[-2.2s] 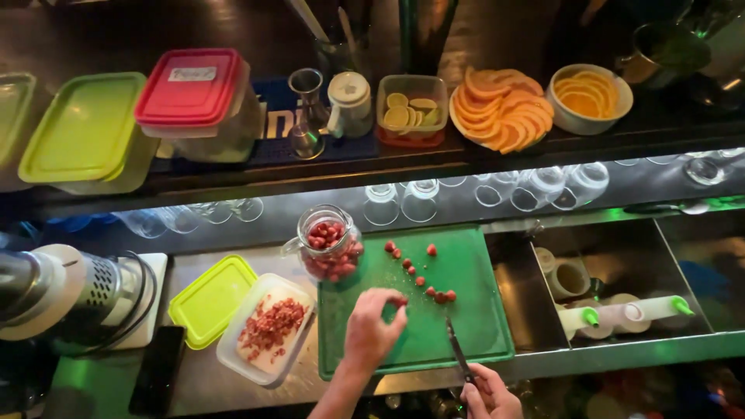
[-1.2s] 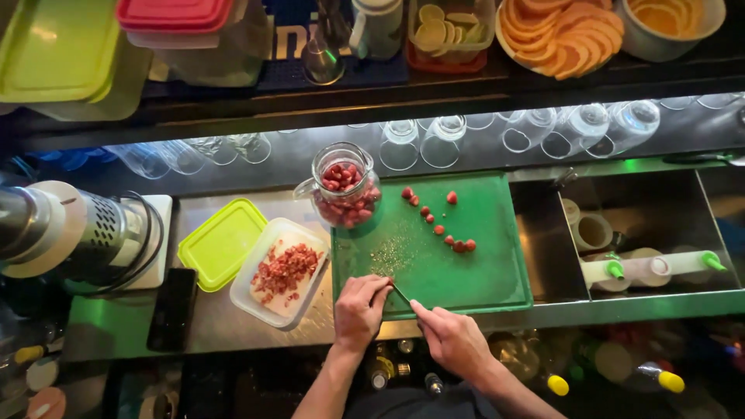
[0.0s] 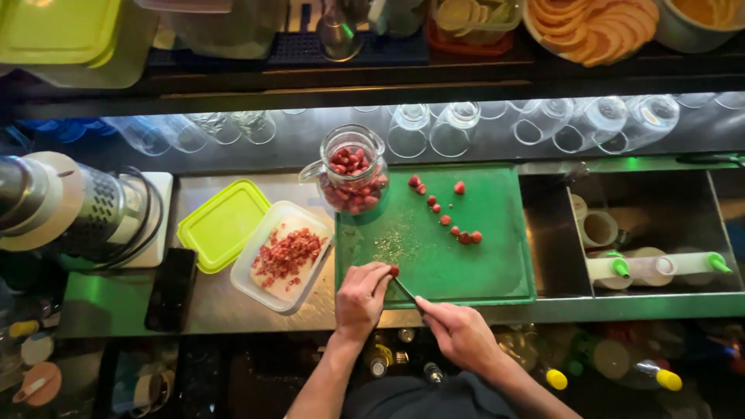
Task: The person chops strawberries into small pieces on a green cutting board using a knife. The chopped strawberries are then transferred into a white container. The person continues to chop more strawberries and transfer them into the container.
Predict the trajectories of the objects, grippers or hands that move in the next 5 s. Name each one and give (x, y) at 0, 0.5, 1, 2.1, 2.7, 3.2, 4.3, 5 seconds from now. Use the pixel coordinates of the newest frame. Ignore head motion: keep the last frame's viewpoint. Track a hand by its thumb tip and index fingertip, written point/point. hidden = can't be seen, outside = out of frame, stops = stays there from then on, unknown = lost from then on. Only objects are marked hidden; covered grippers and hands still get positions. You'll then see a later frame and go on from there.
small kitchen knife with black handle: (412, 298) (437, 314) (443, 308) (433, 269) (441, 272) (432, 271) (444, 285) (427, 274)
red strawberry: (393, 271) (395, 272) (396, 269) (405, 262) (404, 260) (403, 260) (403, 263) (410, 254)
left hand: (389, 276)/(391, 266) (400, 282)/(395, 262) (378, 276)/(375, 257) (405, 270)/(407, 262) (403, 266)/(404, 259) (404, 266)/(401, 261) (405, 267)/(396, 256) (410, 258)/(410, 252)
right hand: (425, 318)/(416, 299) (457, 338)/(446, 316) (465, 328)/(453, 309) (464, 288)/(436, 266) (472, 288)/(444, 268) (466, 289)/(435, 267) (473, 309)/(448, 283) (438, 303)/(430, 274)

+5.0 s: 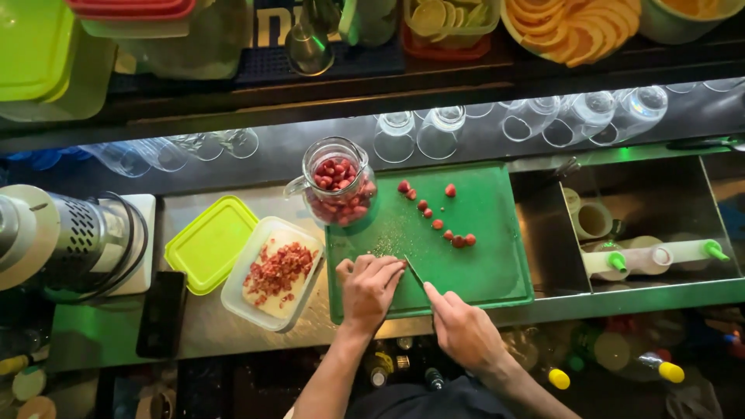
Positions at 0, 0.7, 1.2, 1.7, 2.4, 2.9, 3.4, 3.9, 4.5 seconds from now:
small kitchen knife with black handle: (421, 283) (414, 280) (413, 281) (410, 283) (409, 281) (413, 281) (429, 289) (311, 264) (435, 292)
red strawberry: (403, 265) (400, 265) (400, 265) (401, 266) (402, 267) (404, 266) (406, 268) (384, 275) (359, 283)
left hand: (403, 269)/(403, 263) (401, 270)/(402, 266) (401, 271)/(402, 267) (400, 271)/(400, 268) (400, 271)/(399, 266) (368, 272)/(368, 264) (382, 287)/(417, 276) (367, 334)/(382, 333) (354, 297)/(352, 277)
right hand: (434, 312)/(425, 283) (428, 311)/(418, 281) (428, 312)/(417, 281) (424, 313)/(414, 283) (424, 312)/(414, 281) (429, 308)/(418, 282) (435, 305)/(433, 295) (320, 277)/(319, 267) (459, 314)/(449, 299)

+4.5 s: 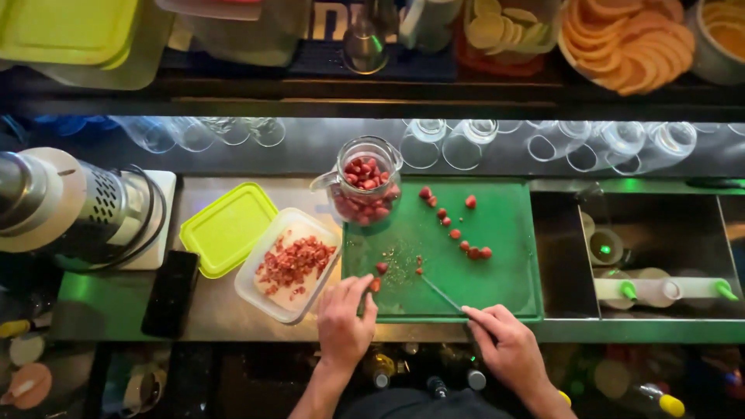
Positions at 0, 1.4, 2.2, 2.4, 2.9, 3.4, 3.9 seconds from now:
small kitchen knife with black handle: (449, 301) (435, 292) (432, 293) (424, 295) (434, 302) (448, 291) (428, 294)
red strawberry: (375, 284) (410, 286) (409, 285) (410, 285) (409, 285) (415, 273) (417, 272)
left hand: (369, 297)/(369, 277) (410, 290)/(409, 285) (409, 292)/(408, 286) (409, 293)/(408, 288) (409, 292)/(407, 287) (416, 279)/(405, 273) (416, 281)/(418, 274)
right hand: (472, 326)/(463, 310) (466, 321)/(439, 290) (465, 319)/(437, 291) (457, 320)/(429, 293) (462, 322)/(438, 299) (456, 330)/(454, 294) (439, 332)/(434, 301)

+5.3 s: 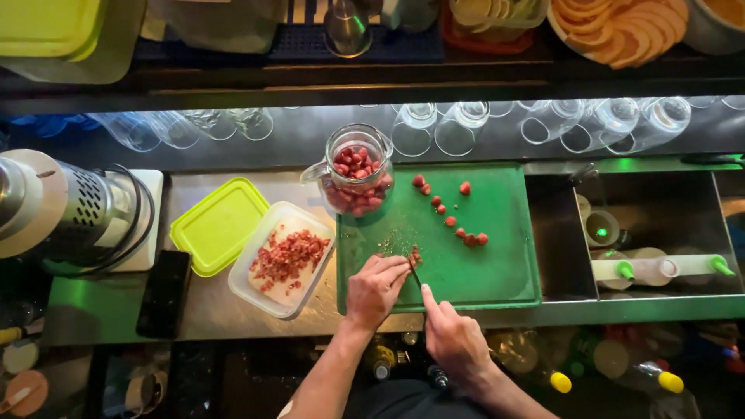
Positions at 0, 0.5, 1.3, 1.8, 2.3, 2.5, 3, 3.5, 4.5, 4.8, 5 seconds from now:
left hand: (408, 271)/(411, 264) (407, 272)/(407, 265) (403, 269)/(402, 265) (371, 265)/(362, 252) (384, 276)/(381, 261) (388, 273)/(385, 268) (387, 272)/(383, 268) (383, 272)/(381, 273) (393, 268)/(390, 255) stops
right hand: (429, 317)/(424, 286) (428, 319)/(422, 287) (428, 318)/(421, 286) (444, 298)/(435, 273) (451, 299)/(429, 275) (440, 295)/(418, 269) (454, 310)/(428, 280) (447, 311)/(420, 281) (430, 317)/(425, 286) (423, 314)/(416, 284) (423, 316)/(413, 285)

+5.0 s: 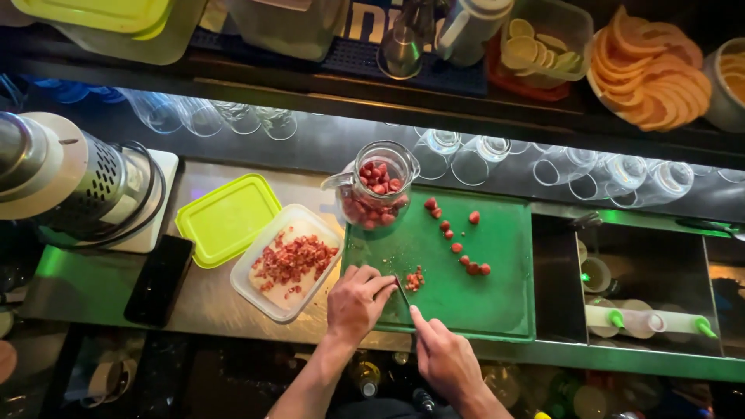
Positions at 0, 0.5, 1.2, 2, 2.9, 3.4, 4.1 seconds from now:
small kitchen knife with black handle: (405, 298) (404, 300) (401, 298) (396, 297) (387, 291) (379, 308) (420, 301)
left hand: (395, 286)/(393, 278) (393, 287)/(390, 279) (389, 287)/(388, 282) (388, 286)/(387, 284) (374, 316)/(377, 309) (345, 339)/(354, 334) (367, 306)/(371, 293)
right hand: (419, 339)/(413, 307) (417, 342)/(411, 309) (412, 336)/(407, 304) (410, 336)/(403, 302) (397, 303)/(397, 295) (394, 317)/(399, 315) (434, 327)/(431, 311)

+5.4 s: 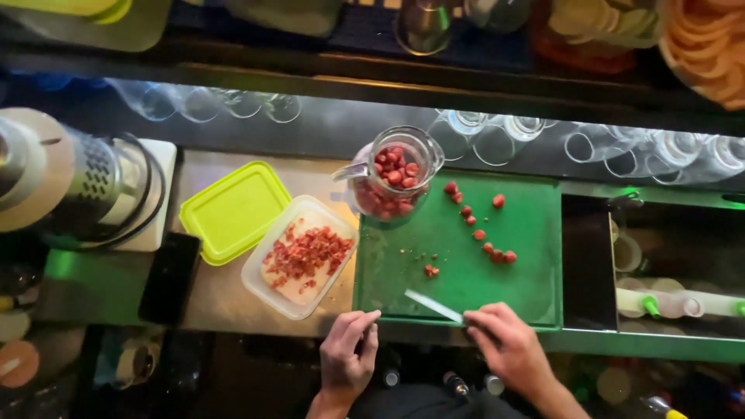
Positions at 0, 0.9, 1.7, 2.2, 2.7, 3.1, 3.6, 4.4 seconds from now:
small kitchen knife with black handle: (448, 313) (451, 258) (424, 287) (429, 265) (427, 262) (386, 282) (499, 334) (496, 317)
red strawberry: (432, 270) (427, 244) hidden hidden hidden hidden hidden hidden
red strawberry: (498, 201) (498, 201) (498, 201) (498, 201) (498, 201) (498, 201) (498, 201) (440, 280)
left hand: (372, 325)/(377, 315) (380, 322)/(385, 310) (368, 328)/(373, 316) (384, 322)/(390, 312) (381, 327)/(385, 317) (391, 338)/(393, 326) (481, 225)/(491, 211) (457, 285)/(454, 278)
right hand: (471, 331)/(465, 317) (471, 276)/(466, 260) (448, 298)/(440, 296) (442, 296)/(437, 276) (449, 289)/(442, 274) (410, 294)/(399, 303) (519, 363)/(509, 352) (512, 348)/(504, 321)

